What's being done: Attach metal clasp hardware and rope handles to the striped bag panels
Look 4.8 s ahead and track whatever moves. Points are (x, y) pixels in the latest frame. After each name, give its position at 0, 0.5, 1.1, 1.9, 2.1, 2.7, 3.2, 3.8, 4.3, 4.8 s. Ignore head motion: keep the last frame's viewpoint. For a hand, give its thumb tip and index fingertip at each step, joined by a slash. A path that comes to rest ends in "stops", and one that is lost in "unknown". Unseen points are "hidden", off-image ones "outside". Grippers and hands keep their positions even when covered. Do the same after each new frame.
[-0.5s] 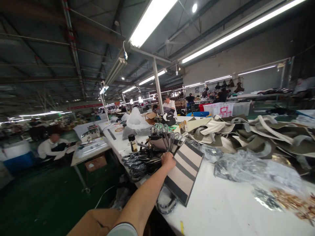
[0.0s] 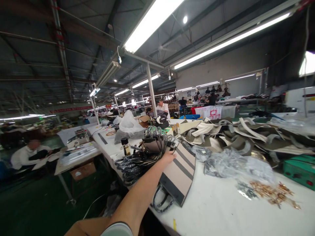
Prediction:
striped bag panel with rope handle: (179, 172) (203, 213) outside outside outside outside outside outside outside outside
left hand: (180, 155)/(178, 154) (194, 176)/(197, 170) outside outside outside outside outside outside outside outside

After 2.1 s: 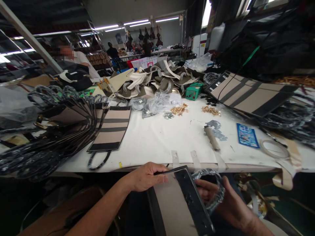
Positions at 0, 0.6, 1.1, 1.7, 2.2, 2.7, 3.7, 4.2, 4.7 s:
striped bag panel with rope handle: (177, 205) (179, 204) (175, 190) (177, 184) (177, 179) (179, 181) (179, 172) (179, 175) (175, 184)
left hand: (169, 178)/(175, 181) (177, 179)/(177, 184) (171, 162)/(170, 166) (175, 162)/(176, 155) (178, 169)/(177, 155) (181, 169)/(178, 154) (178, 167)/(180, 153) (177, 167)/(178, 153) (180, 171)/(178, 154)
right hand: (224, 173)/(196, 181) (209, 159)/(187, 159) (185, 157)/(182, 155) (184, 150)/(184, 151) (187, 149)/(185, 148) (187, 156)/(180, 152) (188, 156)/(180, 151) (210, 141)/(206, 137) unknown

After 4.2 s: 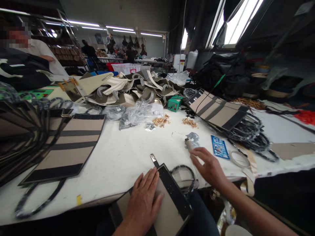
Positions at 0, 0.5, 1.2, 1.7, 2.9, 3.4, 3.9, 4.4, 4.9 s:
striped bag panel with rope handle: (160, 205) (156, 219) (156, 219) (155, 219) (156, 215) (155, 209) (150, 193) (147, 186) (148, 192)
tape-wrapped hand tool: (190, 147) (190, 147) (190, 147) (190, 147) (190, 147) (197, 147) (178, 154) stops
small rectangular metal plate: hidden hidden (165, 173) (156, 176) stops
bunch of silver metal plates: (150, 127) (150, 127) (150, 127) (150, 127) (150, 127) (150, 127) (150, 127) (145, 128) (163, 133)
left hand: (159, 193)/(160, 174) (161, 199)/(160, 176) (163, 198)/(160, 176) (162, 198)/(159, 175) (160, 180)/(161, 179) (159, 180)/(160, 180) (159, 179)/(159, 179) (160, 178)/(157, 178) (157, 180)/(158, 179)

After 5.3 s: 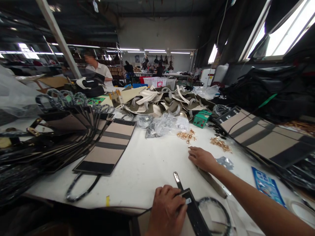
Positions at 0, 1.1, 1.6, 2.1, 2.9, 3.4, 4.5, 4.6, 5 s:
striped bag panel with rope handle: (175, 216) (179, 219) outside outside outside outside outside outside outside
tape-wrapped hand tool: (214, 183) (214, 183) (214, 183) (214, 183) (214, 183) (216, 180) (195, 197) (196, 197) (199, 196)
square metal backing plate: hidden (201, 150) (201, 218) (198, 227) (200, 230) (199, 229) hidden hidden (200, 227)
bunch of silver metal plates: (191, 151) (198, 158) stops
left hand: (182, 205)/(186, 205) (182, 204)/(187, 204) (187, 207)/(188, 206) (187, 207)/(188, 206) (188, 207)/(188, 207) (187, 205)/(188, 206) (183, 202)/(181, 193) (183, 202)/(180, 196) (186, 205)/(180, 199)
right hand: (190, 157)/(188, 156) (203, 152)/(202, 151) (202, 209)/(199, 213) (199, 226)/(197, 230) (212, 198)/(209, 189) (218, 171)/(213, 162) (187, 184)/(192, 198) (189, 183)/(193, 197) (196, 179)/(198, 187)

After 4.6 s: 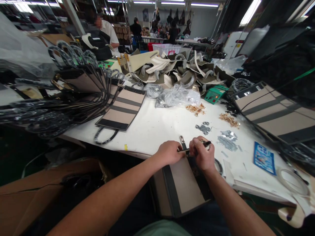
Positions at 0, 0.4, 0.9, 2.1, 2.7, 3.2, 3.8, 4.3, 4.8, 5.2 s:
tape-wrapped hand tool: (199, 147) (203, 145) (206, 143) (193, 148) (199, 145) (196, 146) (211, 140) (224, 159) (224, 159) (206, 146)
right hand: (193, 139)/(195, 150) (201, 135)/(202, 142) (197, 135)/(199, 146) (186, 141)/(189, 152) (193, 138)/(197, 149) (195, 137)/(199, 147) (200, 137)/(204, 145) (191, 151)/(191, 144) (191, 153)/(190, 145) (203, 146)/(203, 141)

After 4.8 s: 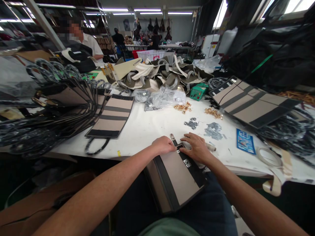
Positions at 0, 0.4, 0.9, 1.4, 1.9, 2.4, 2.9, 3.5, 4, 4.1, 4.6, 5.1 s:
tape-wrapped hand tool: (211, 147) (194, 139) (186, 143) (187, 142) (181, 145) (190, 139) (197, 140) stops
left hand: (176, 150)/(173, 151) (177, 150)/(173, 151) (176, 150)/(173, 151) (176, 151)/(172, 149) (176, 151)/(172, 149) (176, 149)/(173, 151) (176, 148)/(173, 150) (196, 210)/(189, 171) (185, 199)/(188, 170) (186, 199)/(188, 170) (193, 203)/(189, 170) (193, 203)/(191, 171)
right hand: (182, 148)/(181, 141) (192, 140)/(191, 135) (180, 135)/(184, 145) (174, 138)/(179, 147) (174, 138)/(180, 148) (184, 142)/(186, 135) (196, 169)/(193, 163) (193, 165)/(189, 161) (194, 164)/(189, 161) (195, 162)/(191, 160) (192, 161)/(190, 158) (192, 163)/(190, 159)

